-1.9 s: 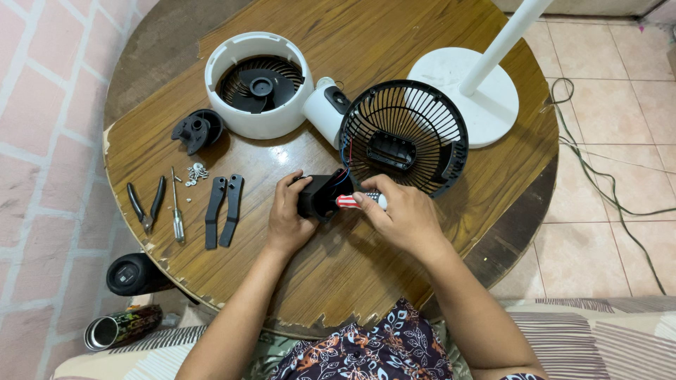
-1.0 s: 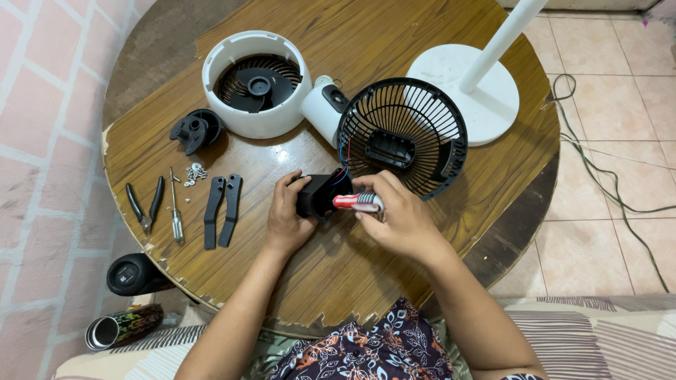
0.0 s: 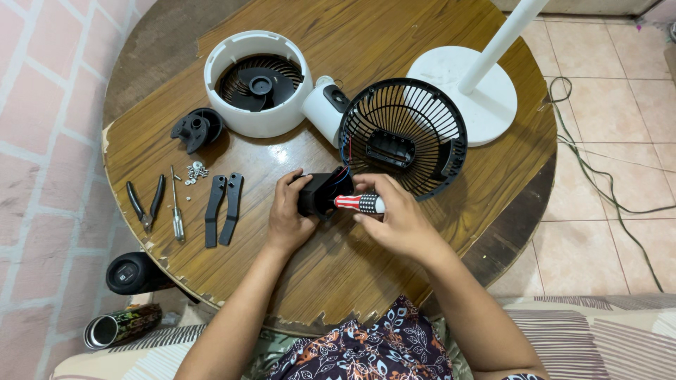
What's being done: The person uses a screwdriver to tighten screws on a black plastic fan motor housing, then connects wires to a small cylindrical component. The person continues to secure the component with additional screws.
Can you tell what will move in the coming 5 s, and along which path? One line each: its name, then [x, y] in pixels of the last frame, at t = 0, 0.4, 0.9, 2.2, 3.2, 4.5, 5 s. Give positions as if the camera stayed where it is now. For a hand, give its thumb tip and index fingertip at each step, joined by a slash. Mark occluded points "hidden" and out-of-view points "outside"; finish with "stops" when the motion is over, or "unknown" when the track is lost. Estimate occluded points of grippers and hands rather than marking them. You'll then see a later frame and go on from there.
red and white flag-pattern screwdriver: [346, 202] [346, 205] [350, 205] [337, 200] [341, 202] [336, 192] [336, 194]
black plastic motor housing: [322, 192] [321, 193] [321, 191] [295, 184] [301, 190] [299, 181] [301, 182]
round black fan grille: [402, 138] [402, 138] [402, 138] [391, 146] [391, 145] [397, 138] [397, 138]
small cylindrical metal motor with wires: hidden hidden hidden hidden [266, 191] [269, 168] [275, 167]
left hand: [321, 208]/[306, 176] [330, 210]/[307, 177] [325, 211]/[308, 177] [294, 205]/[267, 175] [326, 209]/[273, 183] [315, 201]/[270, 171] [313, 202]/[274, 172]
right hand: [358, 215]/[357, 178] [360, 218]/[364, 188] [361, 210]/[369, 187] [348, 218]/[347, 199] [351, 218]/[350, 205] [348, 200]/[354, 179] [346, 194]/[353, 174]

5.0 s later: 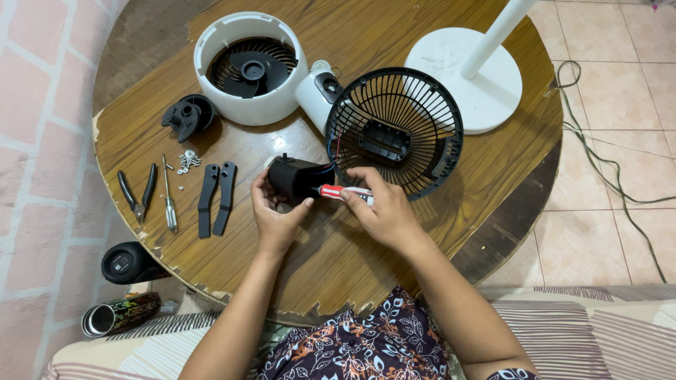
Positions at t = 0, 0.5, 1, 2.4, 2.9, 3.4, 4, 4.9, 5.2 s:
right hand: [342, 192]/[351, 172] [339, 210]/[342, 176] [346, 208]/[341, 183] [347, 218]/[337, 196] [341, 217]/[341, 201] [338, 218]/[339, 201] [337, 215]/[342, 201] [344, 216]/[331, 199] [339, 216]/[341, 199]

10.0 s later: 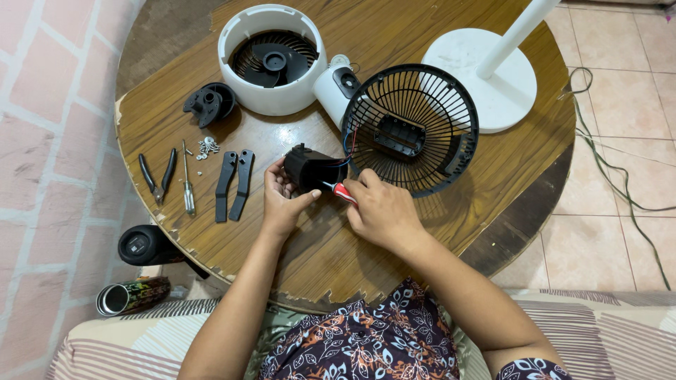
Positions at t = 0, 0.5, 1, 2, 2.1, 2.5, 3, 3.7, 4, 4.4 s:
red and white flag-pattern screwdriver: [341, 191] [342, 192] [335, 193] [338, 194] [337, 192] [339, 192] [389, 193] [416, 191] [410, 198] [436, 200]
black plastic motor housing: [314, 169] [314, 169] [314, 170] [314, 170] [314, 170] [316, 170] [316, 168] [330, 157] stops
small silver screw: hidden hidden hidden hidden hidden hidden [339, 178] [367, 171] [359, 182] [370, 191]
left hand: [318, 192]/[287, 157] [318, 191]/[287, 157] [319, 192]/[288, 158] [318, 191]/[288, 157] [318, 192]/[288, 158] [318, 192]/[288, 157] [325, 191]/[286, 159] [339, 202]/[321, 192] [354, 197]/[350, 174] [371, 196]/[374, 189]
right hand: [351, 206]/[349, 188] [353, 206]/[352, 185] [356, 211]/[346, 190] [347, 212]/[344, 183] [345, 212]/[344, 185] [359, 206]/[347, 189] [408, 207]/[396, 185] [434, 207]/[424, 186] [429, 213]/[416, 192] [452, 219]/[445, 198]

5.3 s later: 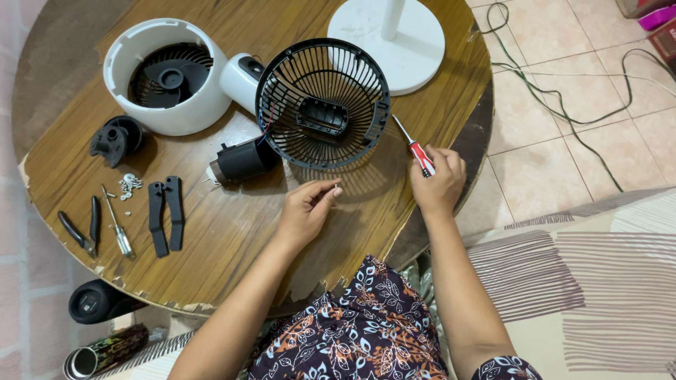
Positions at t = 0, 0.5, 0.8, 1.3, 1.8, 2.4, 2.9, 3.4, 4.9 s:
black plastic motor housing: [247, 159] [247, 159] [247, 159] [247, 159] [247, 159] [247, 159] [247, 167] [250, 171] [301, 133]
small cylindrical metal motor with wires: [215, 172] [215, 172] [215, 172] [215, 172] [215, 172] [215, 172] [229, 180] [220, 200] [285, 189]
small silver screw: [337, 186] [276, 199] [204, 228] [117, 221] [123, 218] [129, 215] stops
left hand: [338, 192]/[338, 180] [271, 206]/[276, 194] [200, 232]/[203, 220] [119, 233]/[116, 229] [129, 220]/[113, 213] [205, 206]/[183, 183] [240, 194]/[223, 167] [236, 203]/[227, 178] [295, 198]/[296, 164]
right hand: [417, 163]/[427, 150] [321, 198]/[320, 193] [234, 228]/[229, 223] [188, 226]/[188, 221] [193, 223]/[194, 219] [224, 215]/[216, 211] [277, 183]/[248, 147] [278, 187]/[262, 149] [313, 174]/[330, 123]

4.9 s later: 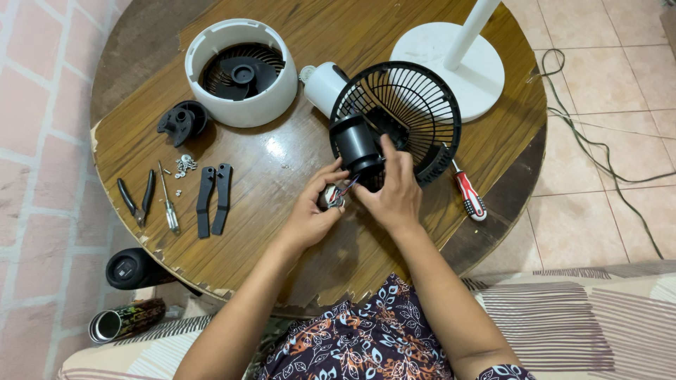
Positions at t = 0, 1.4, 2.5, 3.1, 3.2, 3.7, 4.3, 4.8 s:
red and white flag-pattern screwdriver: [463, 182] [463, 182] [453, 175] [348, 179] [352, 180] [349, 181] stops
black plastic motor housing: [357, 146] [368, 123] [362, 123] stops
round black fan grille: [396, 122] [386, 98] stops
small cylindrical metal motor with wires: [332, 197] [314, 193] [305, 170] [297, 167] [296, 168] [299, 171] [289, 172] [301, 169]
left hand: [340, 208]/[347, 175] [326, 200]/[319, 174] [304, 175]/[299, 155] [295, 180]/[293, 151] [295, 181]/[292, 152] [304, 183]/[293, 156] [298, 169]/[296, 163] [307, 174]/[298, 151]
right hand: [360, 187]/[387, 141] [374, 148]/[386, 123] [448, 186]/[461, 174] [355, 191]/[357, 173] [359, 192]/[361, 175] [356, 192]/[358, 177] [353, 194]/[355, 178] [355, 199]/[355, 182]

